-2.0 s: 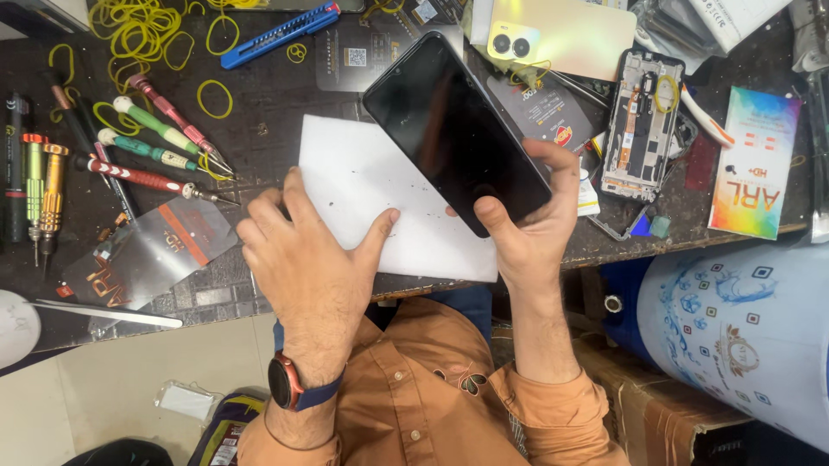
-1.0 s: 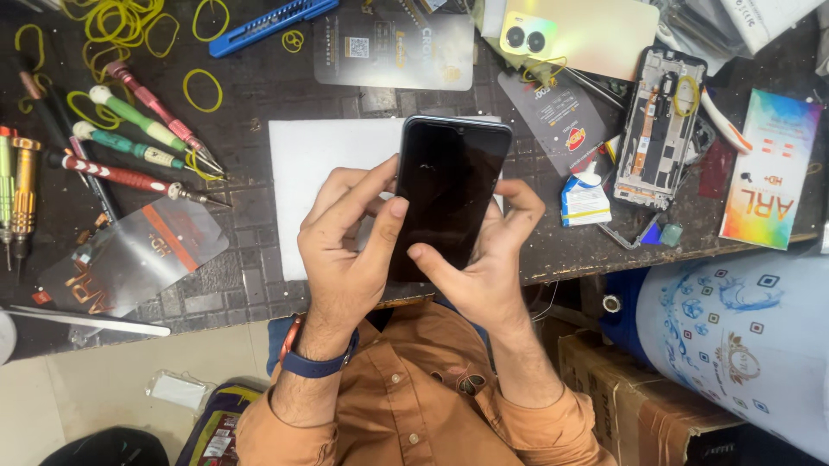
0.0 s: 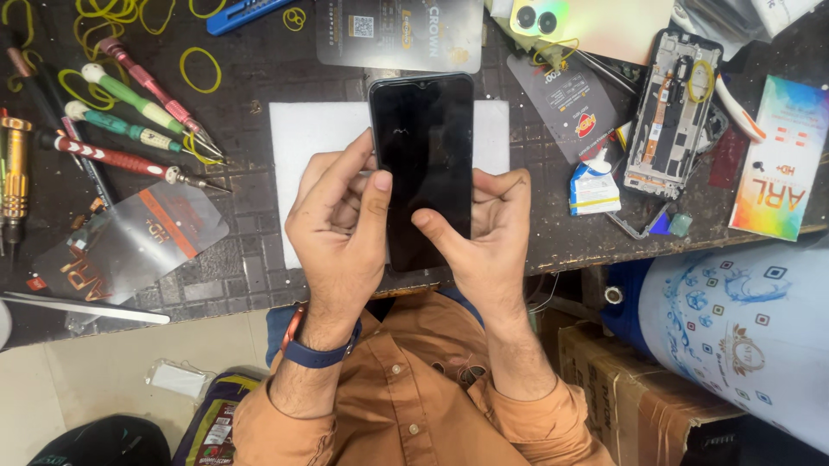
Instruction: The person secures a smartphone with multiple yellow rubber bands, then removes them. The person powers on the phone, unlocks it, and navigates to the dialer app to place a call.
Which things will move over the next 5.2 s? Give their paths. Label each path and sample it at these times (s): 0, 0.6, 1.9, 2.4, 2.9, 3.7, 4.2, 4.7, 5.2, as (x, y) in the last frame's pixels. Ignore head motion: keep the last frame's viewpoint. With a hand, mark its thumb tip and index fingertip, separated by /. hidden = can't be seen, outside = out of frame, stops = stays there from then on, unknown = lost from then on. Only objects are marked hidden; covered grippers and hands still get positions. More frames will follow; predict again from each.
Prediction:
light blue smartphone with black screen: (424, 171) (418, 166) (422, 171) (436, 180) (417, 176) (470, 180) (583, 110) (453, 176) (449, 168)
left hand: (389, 173)/(372, 131) (376, 168)/(358, 125) (374, 172)/(362, 128) (391, 182)/(385, 139) (372, 177)/(364, 136) (317, 183)/(401, 162) (325, 168)/(375, 169) (338, 164)/(359, 167) (323, 167)/(346, 179)
right hand: (420, 212)/(474, 184) (466, 238)/(476, 172) (451, 253)/(478, 185) (461, 197)/(491, 189) (457, 251)/(479, 187) (578, 222)/(481, 143) (663, 214)/(588, 100) (576, 185)/(470, 150) (562, 199)/(469, 135)

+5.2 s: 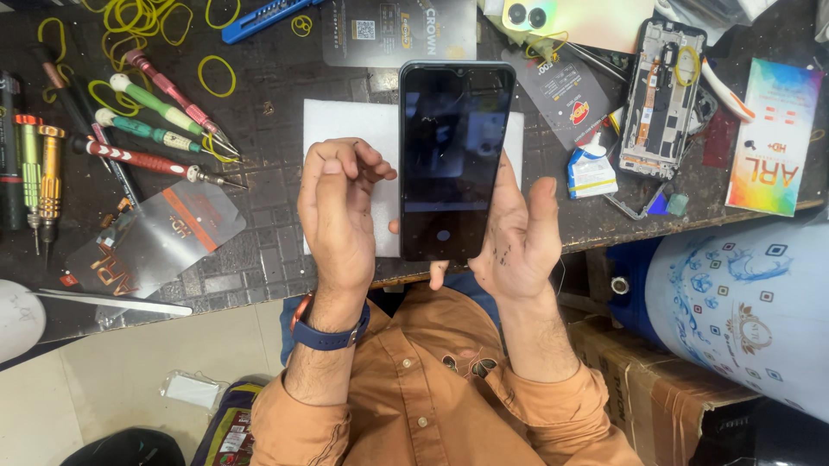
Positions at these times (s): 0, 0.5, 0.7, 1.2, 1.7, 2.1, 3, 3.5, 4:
light blue smartphone with black screen: (451, 158) (468, 157) (460, 156) (443, 180) (445, 193) (451, 192) (462, 178) (465, 165) (462, 166)
right hand: (560, 181)/(469, 126) (538, 209)/(490, 126) (508, 265)/(484, 119) (493, 293)/(454, 147) (503, 305)/(457, 160) (509, 303)/(465, 160) (501, 288)/(475, 140) (505, 279)/(483, 129) (505, 281)/(475, 131)

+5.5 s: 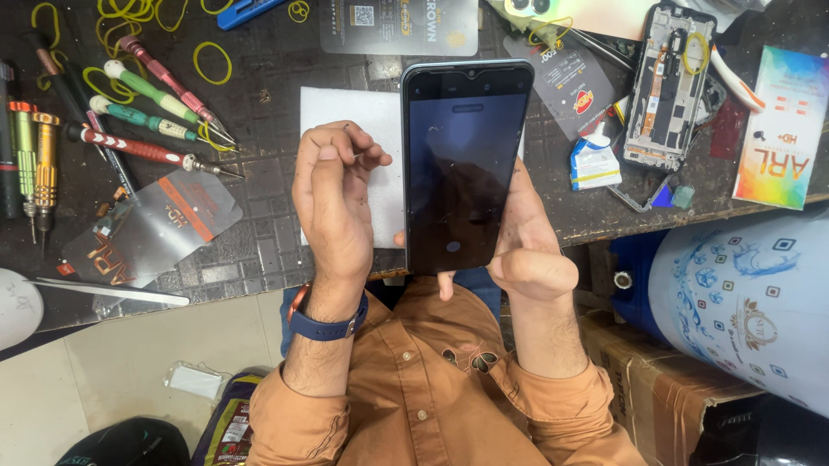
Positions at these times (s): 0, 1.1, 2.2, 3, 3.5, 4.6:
light blue smartphone with black screen: (461, 164) (406, 150) (399, 161) (429, 144) (457, 165) (448, 166)
left hand: (329, 149)/(351, 159) (321, 172)/(372, 130) (413, 222)/(376, 121) (399, 184)/(366, 107) (399, 166)/(411, 133) (394, 159)/(409, 130)
right hand: (509, 275)/(479, 125) (397, 220)/(459, 134) (402, 243)/(441, 160) (515, 188)/(432, 176) (509, 172)/(436, 167) (517, 165)/(419, 163)

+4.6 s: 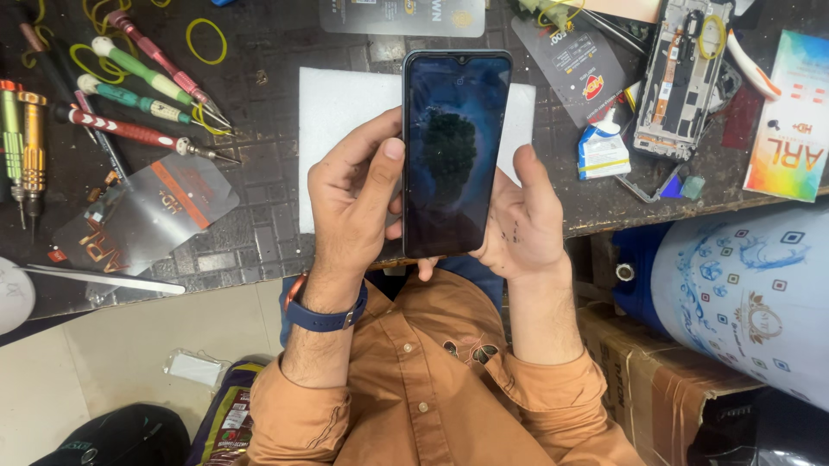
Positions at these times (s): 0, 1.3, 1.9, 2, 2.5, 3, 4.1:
light blue smartphone with black screen: (452, 153) (435, 138) (437, 142) stops
left hand: (397, 144)/(412, 115) (392, 165)/(387, 107) (388, 163)/(390, 111) stops
right hand: (525, 152)/(422, 149) (460, 247)/(430, 134) (460, 244)/(431, 143) (461, 244)/(430, 143) (467, 242)/(430, 145) (432, 228)/(438, 141) (422, 226)/(450, 139)

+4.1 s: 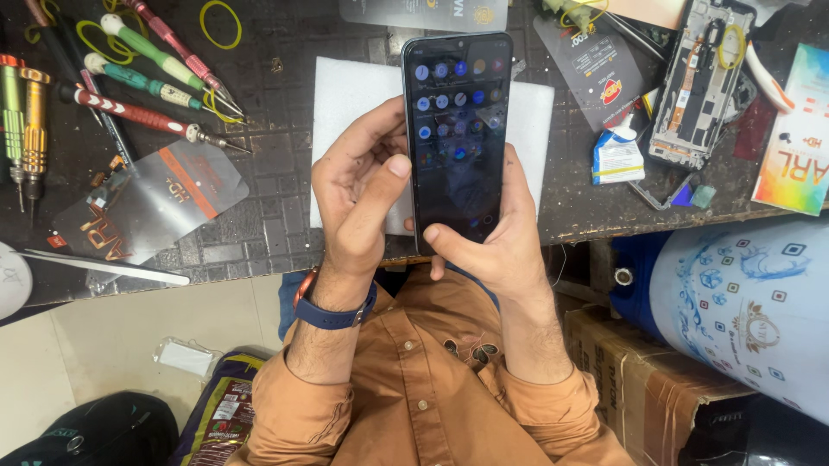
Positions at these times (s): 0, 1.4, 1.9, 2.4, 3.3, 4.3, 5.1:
light blue smartphone with black screen: (457, 142) (441, 138) (449, 141) (459, 138) (474, 140) (477, 146) (479, 150)
left hand: (400, 161)/(407, 107) (426, 161)/(383, 118) (420, 173)/(386, 126) (407, 171)/(395, 114) (345, 140)/(390, 139) (383, 140)/(363, 185) (361, 151)/(365, 197)
right hand: (433, 224)/(464, 137) (486, 177)/(459, 142) (465, 184)/(460, 140) (473, 211)/(469, 121) (515, 204)/(492, 116) (512, 205)/(494, 120) (530, 201)/(502, 132)

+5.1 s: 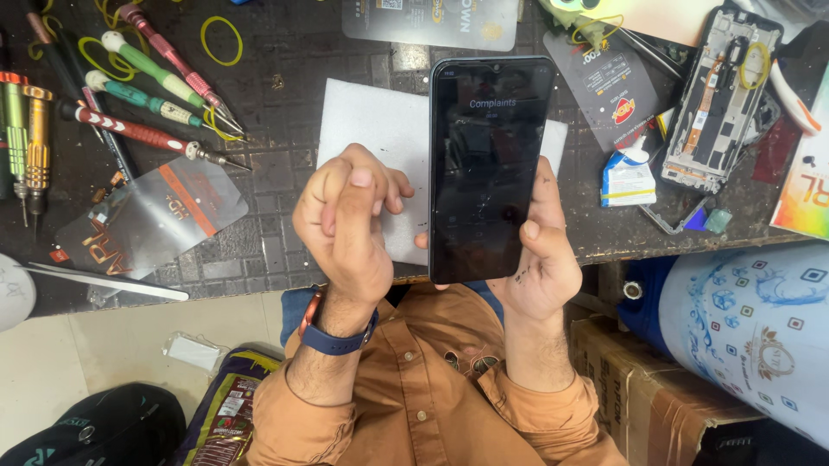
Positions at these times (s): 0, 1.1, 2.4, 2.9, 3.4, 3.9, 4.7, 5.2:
light blue smartphone with black screen: (484, 168) (483, 169) (508, 168) (506, 153) (505, 162) (501, 170) stops
white foam sheet: (437, 180) (437, 180) (415, 181) (414, 203) stops
left hand: (361, 171)/(366, 216) (386, 159)/(366, 212) (359, 172)/(350, 212) (368, 201)/(361, 222) (389, 353)/(362, 378) (409, 154)/(374, 208) (434, 162)/(399, 209) (434, 162)/(399, 210)
right hand: (535, 223)/(509, 150) (532, 228)/(504, 154) (599, 225)/(532, 160) (589, 201)/(527, 146) (569, 211)/(521, 158) (542, 232)/(522, 152) (522, 244)/(519, 155) (526, 244)/(520, 156)

